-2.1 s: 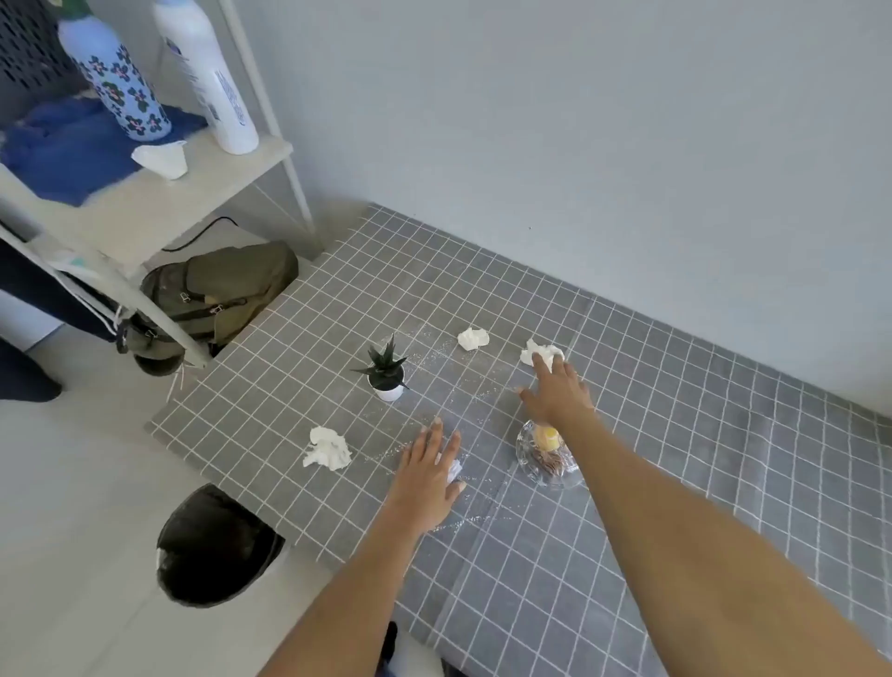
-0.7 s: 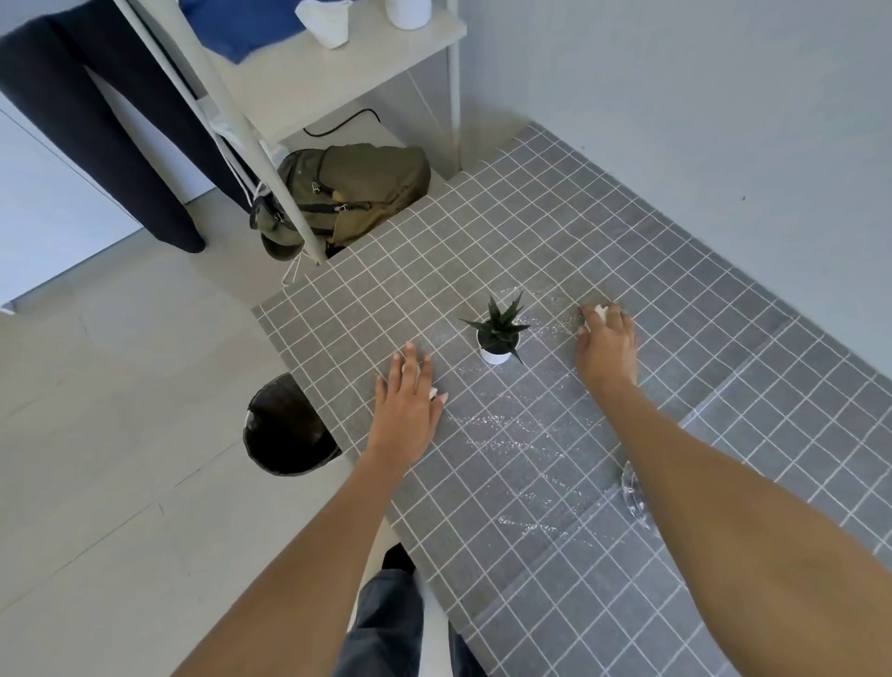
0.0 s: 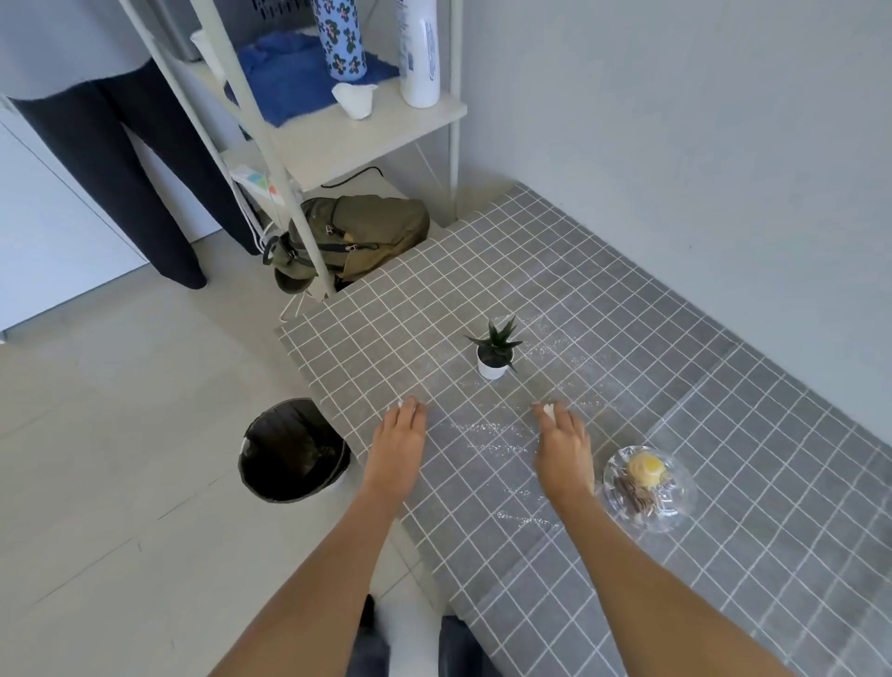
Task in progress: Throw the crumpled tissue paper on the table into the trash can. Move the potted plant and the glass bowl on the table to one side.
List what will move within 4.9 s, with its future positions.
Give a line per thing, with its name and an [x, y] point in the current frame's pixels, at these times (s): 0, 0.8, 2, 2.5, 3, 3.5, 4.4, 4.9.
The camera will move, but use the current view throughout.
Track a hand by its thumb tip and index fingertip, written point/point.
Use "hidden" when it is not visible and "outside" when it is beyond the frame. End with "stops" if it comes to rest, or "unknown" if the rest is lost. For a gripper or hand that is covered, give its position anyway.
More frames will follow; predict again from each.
crumpled white tissue: [400, 403] [171, 402] hidden hidden hidden hidden hidden hidden
crumpled white tissue: [549, 412] [258, 395] hidden hidden hidden hidden hidden hidden
left hand: [407, 436]/[420, 391] [185, 429]/[191, 388] [244, 438]/[242, 421] [246, 429]/[237, 414] [195, 416]/[189, 393] [159, 360]/[160, 325] [411, 469]/[421, 410] [474, 456]/[483, 408]
right hand: [554, 442]/[540, 402] [277, 422]/[261, 382] [274, 433]/[279, 410] [285, 431]/[291, 410] [237, 407]/[248, 381] [231, 373]/[248, 336] [503, 553]/[544, 509] [600, 547]/[644, 517]

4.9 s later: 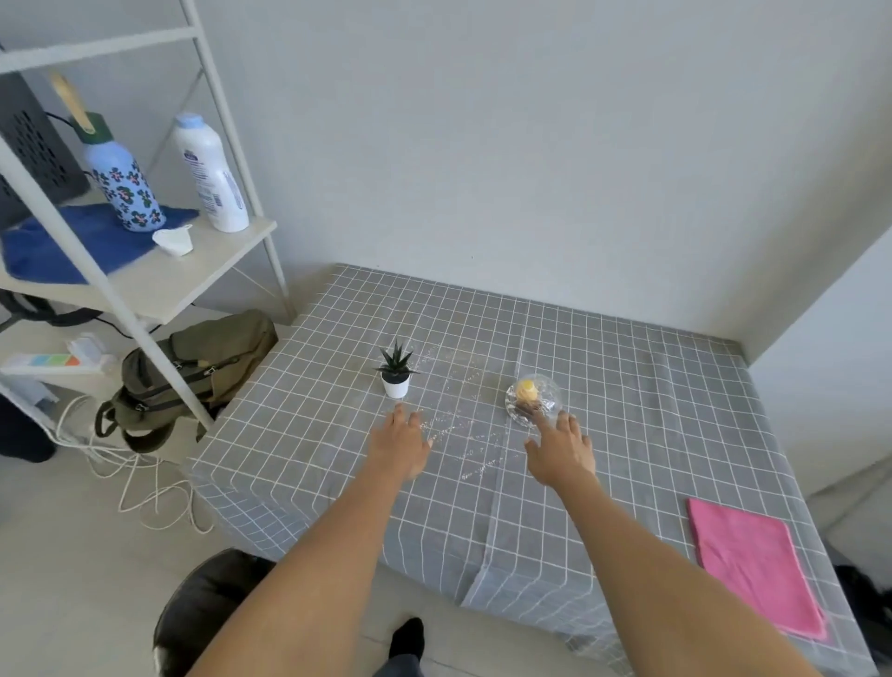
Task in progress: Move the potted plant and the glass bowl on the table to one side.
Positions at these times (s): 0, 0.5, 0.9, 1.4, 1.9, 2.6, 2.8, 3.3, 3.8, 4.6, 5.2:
small potted plant in white pot: [396, 374] [396, 374] [396, 374] [399, 377] [421, 377] [374, 366] [339, 368] [302, 370] stops
glass bowl with yellow item: [532, 399] [532, 399] [532, 399] [531, 402] [527, 400] [472, 369] [425, 352] [344, 347] [336, 342] stops
left hand: [427, 436]/[413, 406] [391, 403]/[372, 375] [407, 393]/[380, 373] [415, 384]/[395, 377] [437, 387]/[414, 369] [391, 373]/[359, 357] [356, 373]/[322, 360] [318, 370]/[282, 364] [318, 364]/[282, 364] [317, 395]/[284, 386] [447, 399]/[428, 373]
right hand: [530, 436]/[541, 405] [525, 399]/[551, 373] [506, 409]/[551, 378] [500, 404]/[547, 378] [501, 405]/[543, 376] [449, 379]/[481, 341] [404, 365]/[431, 325] [330, 363]/[346, 321] [322, 358]/[339, 315] [359, 357]/[383, 323] [506, 399]/[526, 373]

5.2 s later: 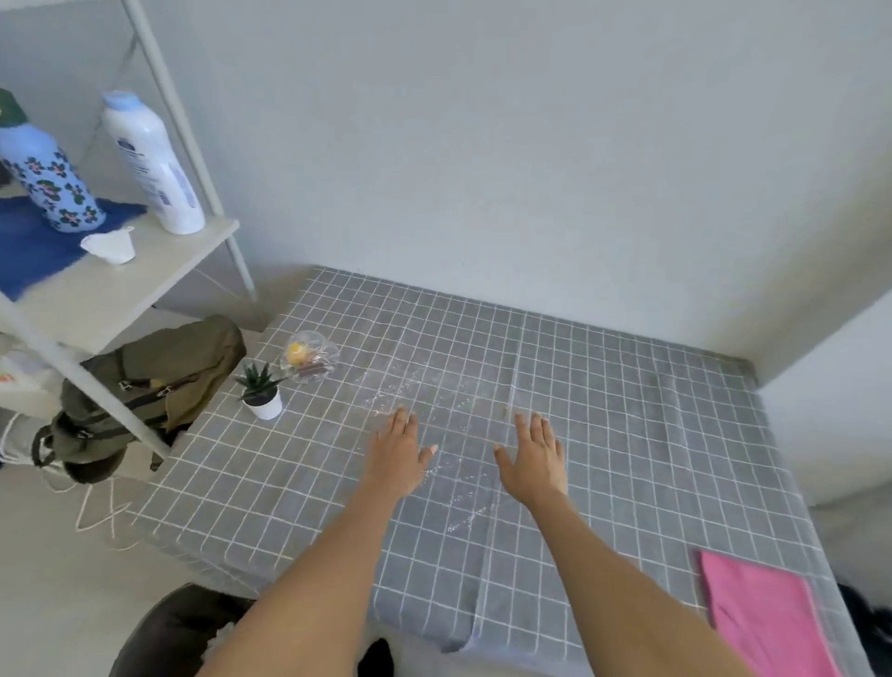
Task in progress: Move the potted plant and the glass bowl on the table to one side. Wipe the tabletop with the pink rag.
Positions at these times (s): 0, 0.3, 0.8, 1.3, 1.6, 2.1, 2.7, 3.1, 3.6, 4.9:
pink rag: [767, 614] [767, 614] [767, 614] [767, 614] [767, 614] [755, 608] [592, 522] [453, 478] [423, 402] [420, 459]
left hand: [433, 440]/[411, 407] [551, 483]/[528, 440] [697, 631]/[665, 567] outside/[724, 610] [751, 672]/[729, 596] [713, 628]/[722, 570] [563, 518]/[553, 465] [420, 467]/[416, 424] [393, 399]/[394, 360] [331, 431]/[327, 398]
right hand: [500, 439]/[523, 407] [618, 504]/[642, 471] [776, 657]/[800, 618] outside/[820, 649] outside/[807, 619] [814, 676]/[808, 602] [629, 522]/[630, 463] [483, 471]/[477, 418] [454, 405]/[451, 354] [380, 445]/[408, 414]

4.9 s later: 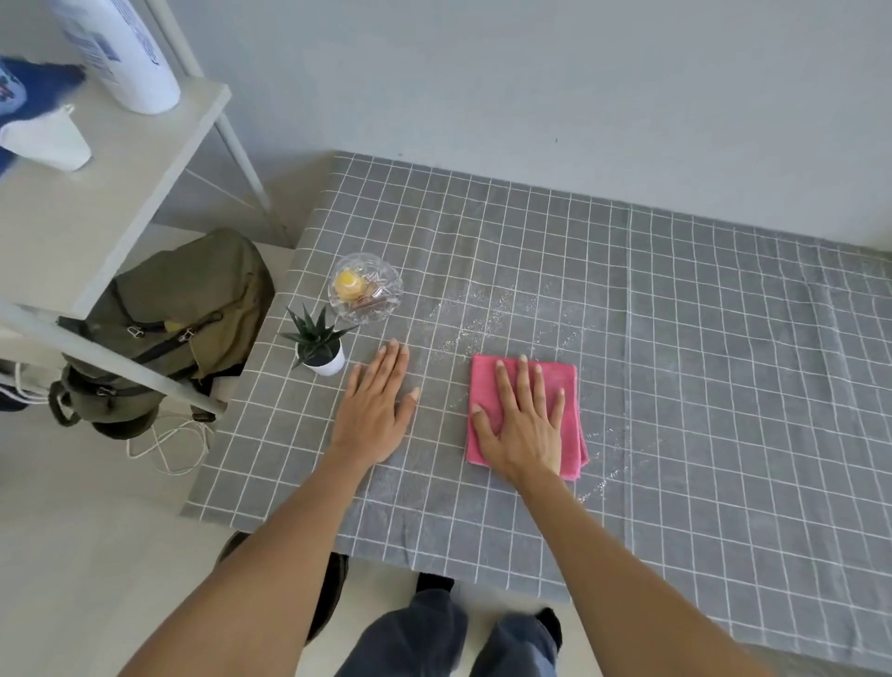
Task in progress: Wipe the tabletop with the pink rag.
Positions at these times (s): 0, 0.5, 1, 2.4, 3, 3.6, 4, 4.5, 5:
pink rag: [525, 415] [526, 415] [551, 417] [478, 426] [546, 439] [533, 449] [466, 447] [458, 452] [518, 453]
left hand: [412, 387]/[399, 345] [401, 383]/[401, 345] [384, 388]/[385, 350] [375, 391]/[376, 350] stops
right hand: [478, 403]/[505, 360] [489, 399]/[503, 359] [522, 391]/[537, 357] [444, 396]/[458, 363] [518, 405]/[538, 377] [502, 416]/[524, 387] [432, 429]/[440, 391] [424, 429]/[435, 391] [490, 420]/[508, 389]

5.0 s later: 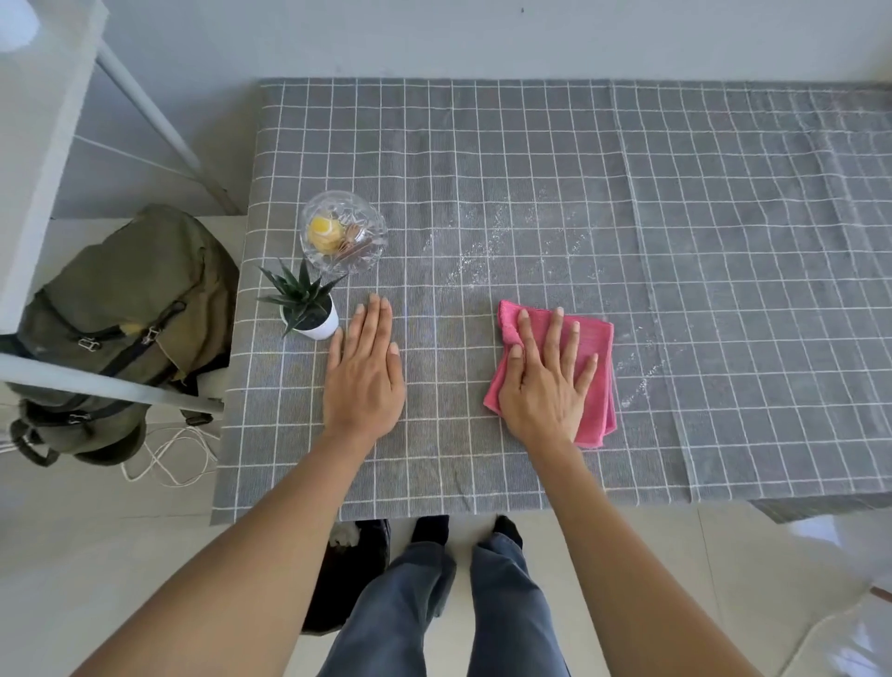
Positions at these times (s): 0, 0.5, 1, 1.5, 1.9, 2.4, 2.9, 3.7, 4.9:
pink rag: [553, 373] [541, 374] [594, 369] [663, 357] [654, 365] [669, 368] [620, 393] [683, 376] [695, 401]
left hand: [387, 345]/[377, 301] [386, 346]/[378, 303] [474, 342]/[461, 300] [500, 360]/[487, 316] [499, 359]/[487, 316] stops
right hand: [518, 346]/[528, 309] [506, 353]/[510, 313] [556, 346]/[563, 308] [630, 341]/[623, 302] [616, 338]/[621, 302] [637, 350]/[636, 309] [579, 380]/[576, 337] [646, 349]/[647, 313] [667, 371]/[673, 337]

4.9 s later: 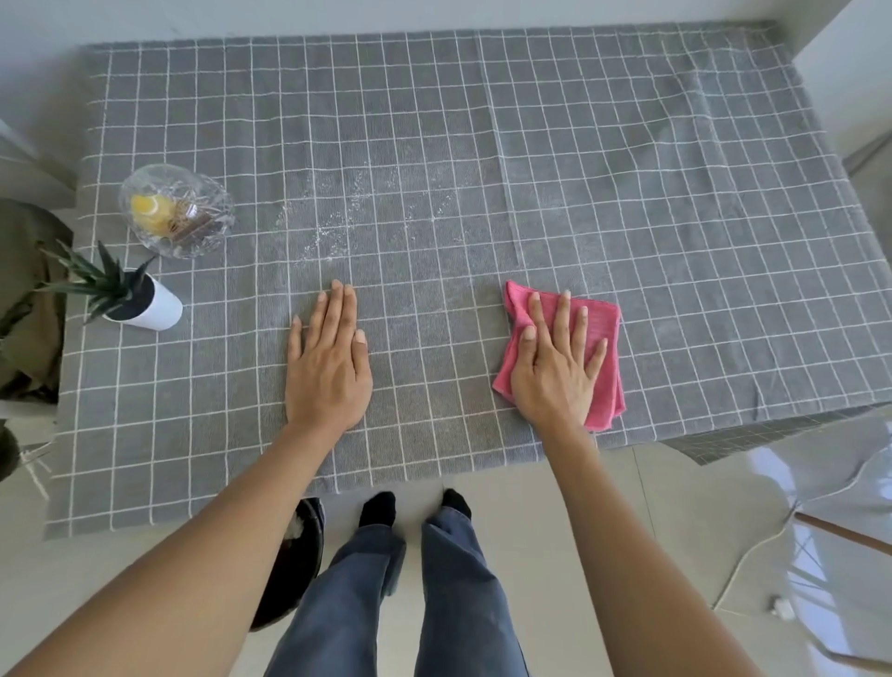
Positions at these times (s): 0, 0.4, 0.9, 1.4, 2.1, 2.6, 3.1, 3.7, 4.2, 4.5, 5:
pink rag: [562, 356] [499, 392] [515, 409] [520, 411] [502, 343] [489, 338] [491, 342] [504, 336] [507, 341] [444, 343] [454, 331]
left hand: [353, 333]/[342, 288] [354, 333]/[343, 288] [354, 333]/[342, 289] [356, 334]/[343, 290] [353, 333]/[342, 290] [354, 334]/[341, 289] [353, 333]/[341, 289] [356, 330]/[344, 286] [319, 339]/[308, 294] stops
right hand: [531, 328]/[541, 293] [466, 380]/[460, 340] [479, 394]/[477, 352] [484, 401]/[478, 357] [469, 319]/[473, 285] [454, 316]/[454, 280] [456, 319]/[456, 282] [470, 310]/[476, 276] [476, 314]/[490, 280] [405, 332]/[397, 295] [417, 314]/[411, 280]

